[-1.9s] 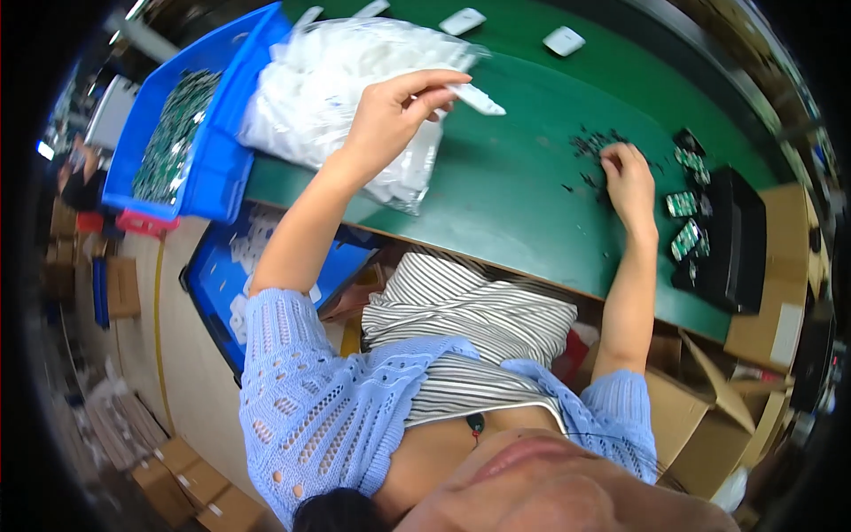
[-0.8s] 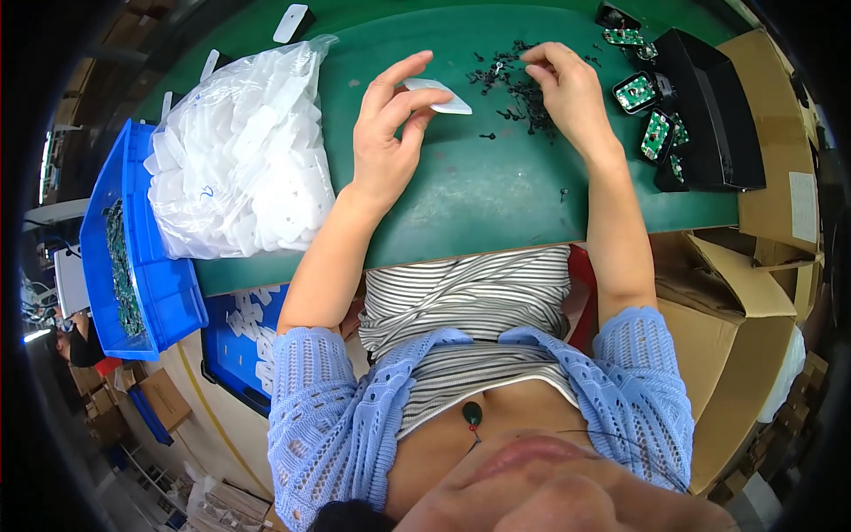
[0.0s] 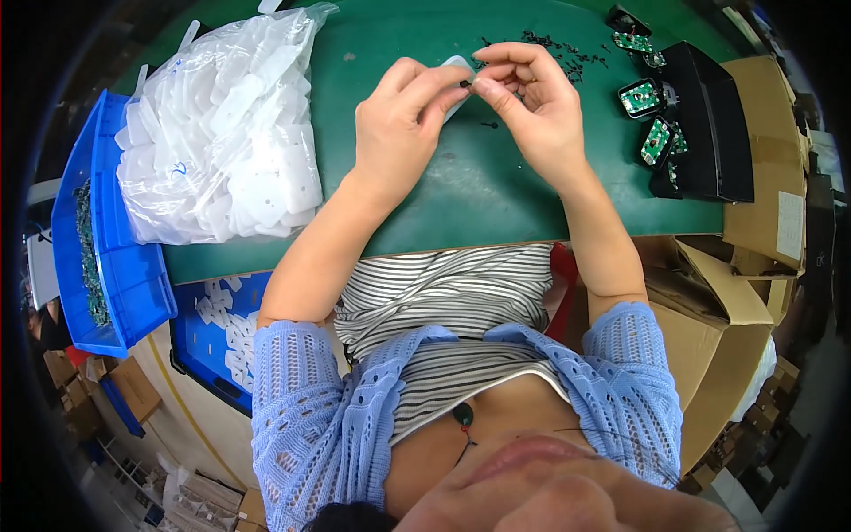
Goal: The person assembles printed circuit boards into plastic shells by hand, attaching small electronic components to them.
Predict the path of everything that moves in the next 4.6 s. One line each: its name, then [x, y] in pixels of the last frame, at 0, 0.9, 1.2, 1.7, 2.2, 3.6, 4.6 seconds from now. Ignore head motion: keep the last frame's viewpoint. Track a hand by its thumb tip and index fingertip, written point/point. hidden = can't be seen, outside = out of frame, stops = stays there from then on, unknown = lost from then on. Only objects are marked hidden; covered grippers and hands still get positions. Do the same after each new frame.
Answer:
translucent white plastic cover: [452, 82] [458, 75] [463, 72] [458, 75] [464, 85] [425, 146] [457, 173]
black shell with circuit board: [640, 97] [640, 97] [640, 97] [640, 97] [640, 97] [500, 161] [493, 152]
small black button piece: [465, 84] [471, 69] [457, 78] [457, 80] [452, 90] [430, 145] [467, 174]
left hand: [457, 87]/[462, 70] [444, 83]/[446, 74] [450, 86]/[452, 81] [448, 83]/[446, 82] [445, 89]/[448, 88] [411, 161]/[421, 119] [436, 175]/[451, 136]
right hand: [480, 80]/[480, 55] [487, 72]/[491, 67] [472, 82]/[479, 81] [477, 73]/[487, 68] [459, 91]/[475, 76] [503, 168]/[499, 136] [512, 162]/[511, 129]

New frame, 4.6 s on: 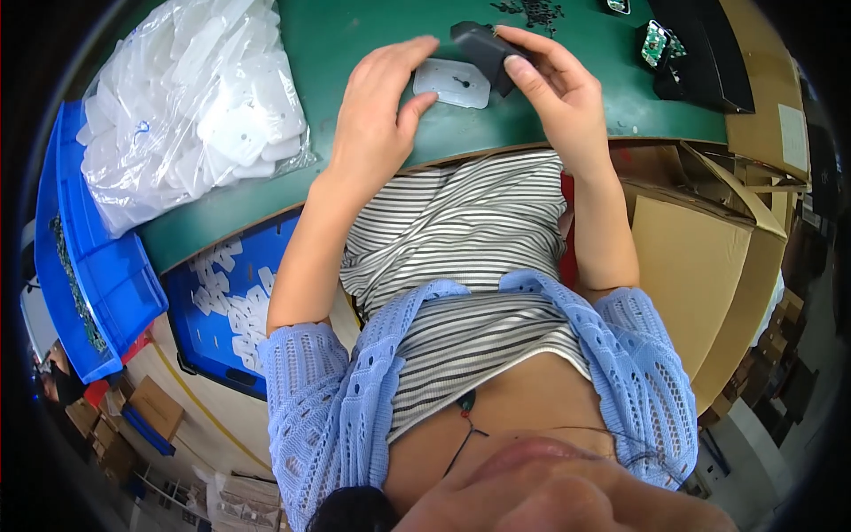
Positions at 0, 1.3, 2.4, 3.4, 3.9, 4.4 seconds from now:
translucent white plastic cover: [452, 82] outside outside stops
left hand: [428, 89]/[440, 44] outside outside outside outside outside
right hand: [511, 62]/[503, 33] outside outside outside outside outside

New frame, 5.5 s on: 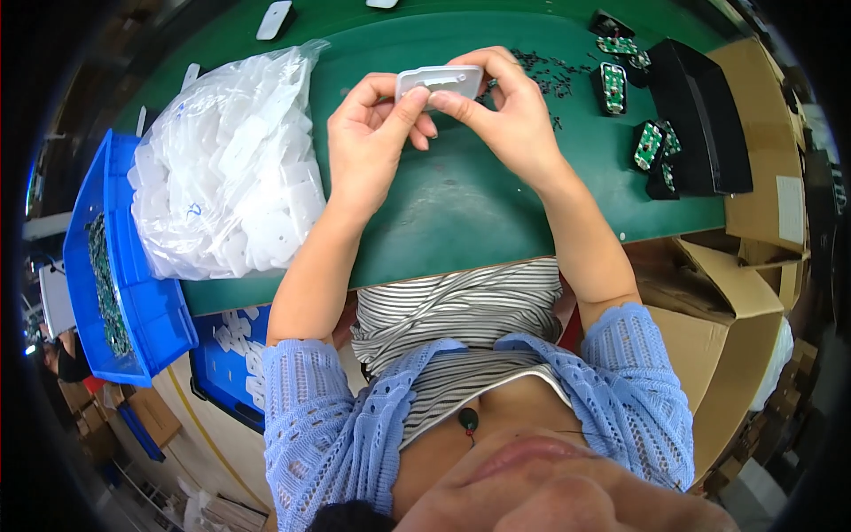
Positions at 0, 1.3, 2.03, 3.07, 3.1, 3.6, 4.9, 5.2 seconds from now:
translucent white plastic cover: [439, 84] [417, 154] [417, 154] [417, 154] [417, 154] [417, 154] [418, 133] [426, 168]
black shell with circuit board: [648, 145] [591, 117] [468, 233] [450, 243] [450, 243] [443, 238] [505, 166] [481, 160]
small black button piece: hidden [416, 144] [416, 144] [416, 144] [416, 144] [416, 144] hidden [434, 164]
left hand: [422, 89]/[419, 90] [534, 158]/[538, 98] [420, 187]/[456, 156] [450, 221]/[444, 183] [449, 221]/[442, 183] [441, 203]/[439, 163] [428, 150]/[408, 103] [399, 170]/[409, 123]
right hand: [433, 96]/[455, 74] [587, 78]/[588, 75] [487, 206]/[487, 194] [465, 224]/[471, 223] [462, 224]/[466, 223] [457, 233]/[470, 184] [547, 160]/[521, 127] [493, 161]/[496, 126]

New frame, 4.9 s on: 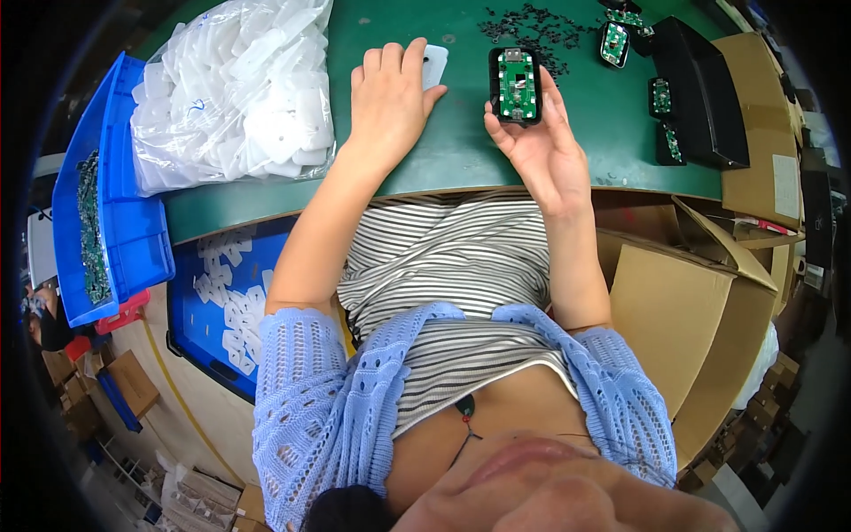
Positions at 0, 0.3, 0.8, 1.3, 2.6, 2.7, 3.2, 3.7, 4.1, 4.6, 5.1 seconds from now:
translucent white plastic cover: [429, 65] [435, 94] hidden hidden outside outside stops
translucent white plastic cover: hidden hidden hidden hidden hidden hidden hidden [249, 12] [485, 5] [488, 7] outside
black shell with circuit board: [516, 86] [493, 73] [423, 94] [435, 90] hidden hidden hidden hidden outside stops
left hand: [437, 85]/[423, 38] [406, 98]/[423, 52] [377, 104]/[421, 72] [388, 112]/[423, 81] outside outside [172, 71]/[155, 77] [259, 21]/outside [466, 27]/[476, 17] [469, 32]/[473, 29] [452, 27]/[459, 27]
right hand: [556, 93]/[530, 67] [503, 88]/[508, 58] [446, 104]/[434, 82] [449, 107]/[433, 87] [491, 37]/[499, 33] [494, 34]/[500, 30] [507, 33]/[514, 32] [510, 9]/[514, 14] [500, 17]/[491, 1] [483, 31]/[485, 31] [485, 24]/[488, 26]

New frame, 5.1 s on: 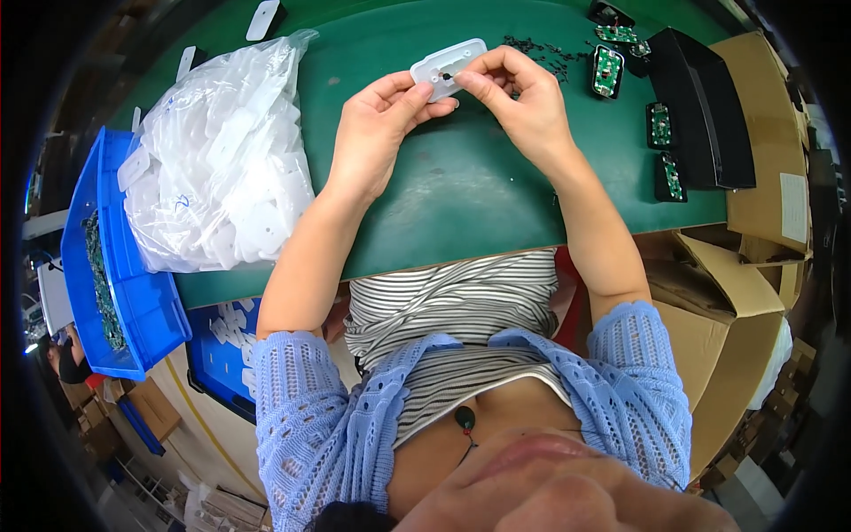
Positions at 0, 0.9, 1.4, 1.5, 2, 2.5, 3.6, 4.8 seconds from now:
translucent white plastic cover: [448, 69] [450, 75] [470, 85] [442, 99] [417, 140] [417, 140] [425, 111] hidden
black shell with circuit board: [606, 72] [606, 72] [606, 72] [606, 72] [603, 63] [472, 146] [504, 147] [442, 146]
small black button piece: [445, 76] [440, 78] [437, 80] [419, 91] [418, 111] hidden hidden hidden
left hand: [426, 82]/[435, 75] [431, 84]/[427, 81] [416, 80]/[421, 72] [398, 78]/[402, 72] [439, 76]/[409, 51] [456, 150]/[454, 123] [435, 121]/[411, 81] [386, 158]/[435, 131]
right hand: [461, 74]/[466, 73] [450, 88]/[471, 59] [445, 85]/[462, 69] [479, 56]/[504, 37] [614, 28]/[607, 36] [485, 152]/[481, 110] [539, 154]/[520, 134] [461, 162]/[449, 138]

